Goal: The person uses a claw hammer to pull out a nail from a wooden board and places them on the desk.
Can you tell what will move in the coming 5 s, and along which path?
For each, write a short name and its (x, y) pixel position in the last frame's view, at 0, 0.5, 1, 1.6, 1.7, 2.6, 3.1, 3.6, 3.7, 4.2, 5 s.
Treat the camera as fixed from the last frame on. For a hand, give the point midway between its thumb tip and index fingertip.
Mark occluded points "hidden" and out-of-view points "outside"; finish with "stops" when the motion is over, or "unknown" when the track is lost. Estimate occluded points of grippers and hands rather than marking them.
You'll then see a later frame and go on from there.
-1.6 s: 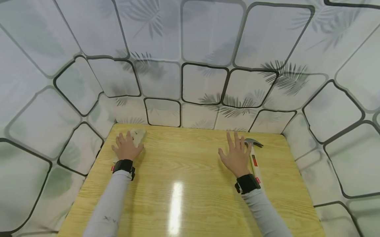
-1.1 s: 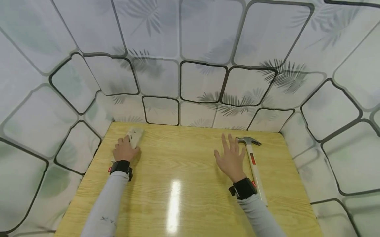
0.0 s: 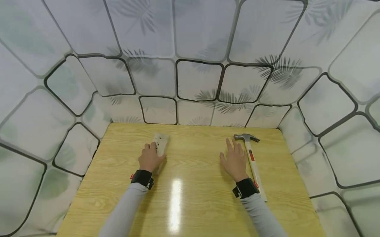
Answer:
wooden board: (158, 151) (176, 156) (189, 157) stops
claw hammer: (252, 157) (252, 157) (252, 157) (252, 157) (252, 157) (252, 155) (254, 154) (255, 152) (254, 151) (240, 142) (209, 155)
left hand: (160, 148) (178, 153) (191, 154) (185, 147) (182, 144) (172, 140) (164, 148) (164, 151) (167, 151) (187, 152) (214, 153)
right hand: (224, 146) (229, 149) (228, 150) (242, 156) (247, 159) (256, 175) (259, 174) (263, 172) (263, 170) (258, 160) (225, 163)

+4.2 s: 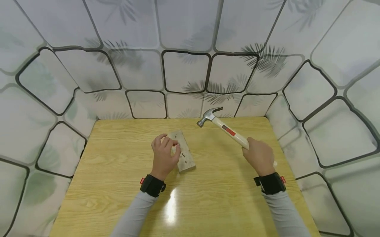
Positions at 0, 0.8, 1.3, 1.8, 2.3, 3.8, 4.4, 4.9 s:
claw hammer: (230, 132) (199, 147) (191, 152) (186, 157) (187, 157) (205, 158) (202, 152) (197, 146)
left hand: (178, 145) (205, 145) (195, 154) (188, 159) (186, 159) (209, 159) (167, 134) (173, 131)
right hand: (247, 149) (216, 154) (207, 159) (200, 159) (195, 179) (221, 148) (214, 134) (203, 128)

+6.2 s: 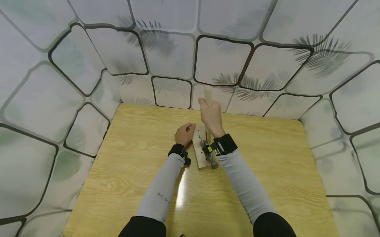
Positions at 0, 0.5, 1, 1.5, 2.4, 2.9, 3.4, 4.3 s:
claw hammer: (208, 135) (207, 133) (210, 139) (219, 153) (231, 170) (228, 175) (225, 177) (225, 175)
small metal nail: hidden hidden hidden hidden hidden (204, 143) (167, 152) hidden
left hand: (195, 124) (195, 124) (195, 124) (196, 125) (208, 147) (202, 143) (167, 150) (176, 143)
right hand: (202, 106) (202, 105) (209, 117) (226, 141) (245, 164) (242, 169) (235, 167) (233, 164)

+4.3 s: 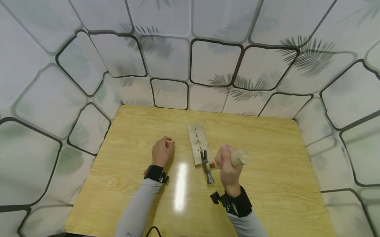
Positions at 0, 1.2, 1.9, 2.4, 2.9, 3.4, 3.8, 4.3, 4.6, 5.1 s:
claw hammer: (216, 165) (206, 132) (199, 126) (197, 123) (198, 129) (200, 135) (204, 138) (211, 151) (214, 154) (215, 158)
left hand: (173, 141) (194, 124) (194, 124) (193, 124) (194, 124) (194, 124) (193, 124) (194, 123) (202, 136) (203, 139)
right hand: (223, 155) (205, 108) (192, 99) (191, 95) (196, 103) (201, 115) (212, 124) (220, 148) (224, 153) (226, 156)

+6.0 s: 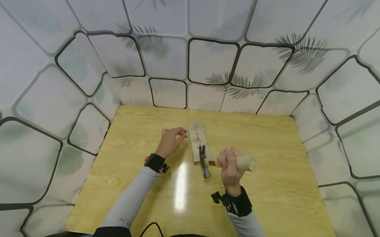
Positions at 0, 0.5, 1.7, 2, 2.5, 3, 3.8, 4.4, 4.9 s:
claw hammer: (214, 163) (209, 163) (210, 150) (209, 142) (204, 132) (199, 124) (196, 118) (196, 121) (200, 128)
small metal nail: (186, 135) (166, 149) hidden hidden hidden hidden hidden hidden hidden
left hand: (187, 135) (167, 150) (185, 125) (193, 123) stops
right hand: (227, 157) (218, 154) (218, 137) (215, 128) (204, 111) (193, 97) (190, 89) (195, 98) (205, 114)

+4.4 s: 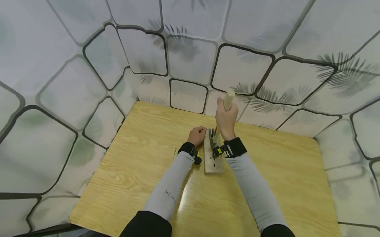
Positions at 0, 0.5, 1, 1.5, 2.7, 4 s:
claw hammer: (218, 132) (223, 141) (240, 165) (250, 180) (252, 183) (278, 192)
left hand: (207, 129) (207, 129) (207, 129) (220, 154) (187, 148) (198, 144)
right hand: (220, 106) (231, 127) (261, 160) (275, 178) (269, 175) (296, 179)

